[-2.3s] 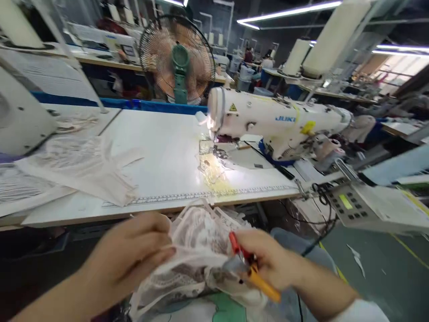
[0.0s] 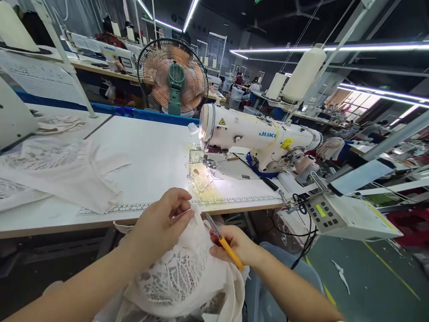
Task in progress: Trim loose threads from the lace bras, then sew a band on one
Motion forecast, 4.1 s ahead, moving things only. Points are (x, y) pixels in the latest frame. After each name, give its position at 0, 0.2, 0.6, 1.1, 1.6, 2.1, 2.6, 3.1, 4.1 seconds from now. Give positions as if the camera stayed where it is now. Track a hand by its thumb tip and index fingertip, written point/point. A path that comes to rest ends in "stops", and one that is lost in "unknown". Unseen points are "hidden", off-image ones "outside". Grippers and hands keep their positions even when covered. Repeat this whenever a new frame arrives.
scissors with red and yellow handles: (221, 240) (228, 221) (217, 200) (209, 199) (205, 200) (203, 226) (200, 225) (202, 221) (192, 233)
pale pink lace bra: (181, 268) (188, 266) (183, 255) (176, 258) (170, 257) (159, 260) (155, 259) (156, 260) (166, 246)
left hand: (192, 211)/(190, 204) (192, 211)/(192, 197) (192, 208)/(191, 200) (185, 209)/(172, 229) (183, 209)/(167, 225) (180, 213)/(165, 225) (177, 213)/(163, 220) (176, 213)/(159, 223) (157, 205)/(142, 206)
right hand: (208, 258)/(220, 249) (211, 232)/(210, 225) (193, 211)/(201, 205) (186, 209)/(195, 204) (191, 222)/(197, 211) (197, 254)/(216, 234) (193, 247)/(214, 238) (193, 235)/(209, 235) (192, 253)/(188, 243)

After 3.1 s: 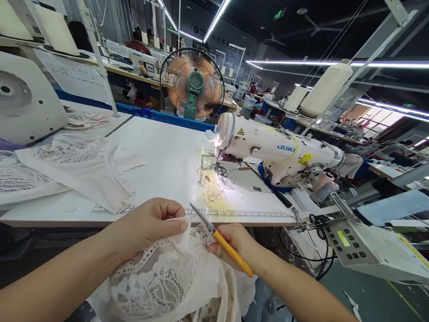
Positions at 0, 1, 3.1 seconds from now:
scissors with red and yellow handles: (217, 235) (201, 252) (233, 196)
pale pink lace bra: (171, 277) (180, 261) (174, 233)
left hand: (193, 225)/(175, 233) (175, 214)/(160, 213) (149, 216)/(148, 208)
right hand: (206, 249)/(222, 251) (204, 269)/(201, 257) (195, 244)/(198, 237)

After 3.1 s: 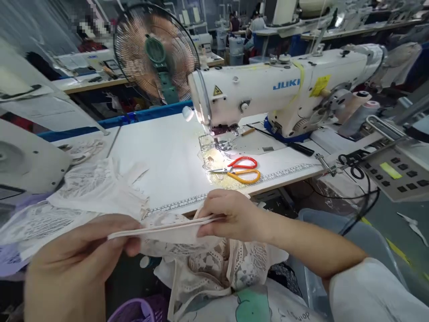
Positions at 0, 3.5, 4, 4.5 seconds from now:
pale pink lace bra: (171, 238) (191, 270) (188, 259) (196, 259)
right hand: (198, 239)/(202, 229) (230, 254)/(224, 247) (230, 236)/(234, 242) (234, 242)/(234, 247)

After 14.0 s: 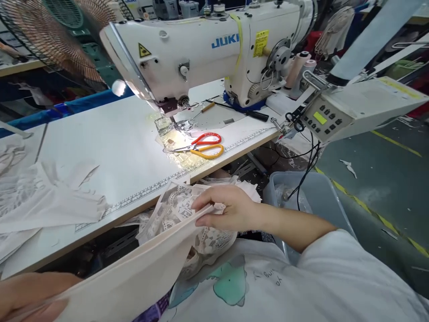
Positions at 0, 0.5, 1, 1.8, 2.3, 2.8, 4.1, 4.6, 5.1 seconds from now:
pale pink lace bra: (121, 286) (140, 248) (140, 272) (171, 240) (178, 218) (193, 213) (171, 252) (164, 283) (159, 309)
right hand: (194, 226)/(193, 214) (202, 201)/(202, 198) (219, 207)/(219, 198) (219, 202)/(219, 199) (217, 194)/(218, 188) (221, 192)/(221, 188) (225, 200)/(224, 198) (226, 215)/(225, 215) (263, 201)/(272, 198)

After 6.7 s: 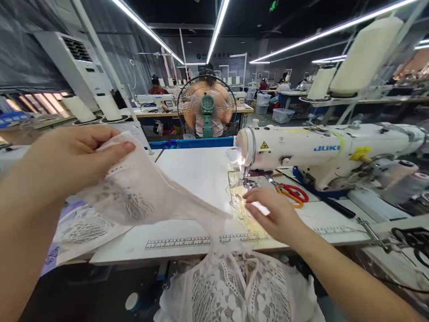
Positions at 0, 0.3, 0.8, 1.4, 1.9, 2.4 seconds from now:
pale pink lace bra: (155, 216) (166, 223) (166, 243) (175, 256) (195, 235) (216, 247)
right hand: (249, 205)/(246, 207) (210, 235)/(218, 215) (216, 246)/(226, 246) (227, 246)/(217, 238) (239, 237)/(228, 232) (232, 244)/(225, 238)

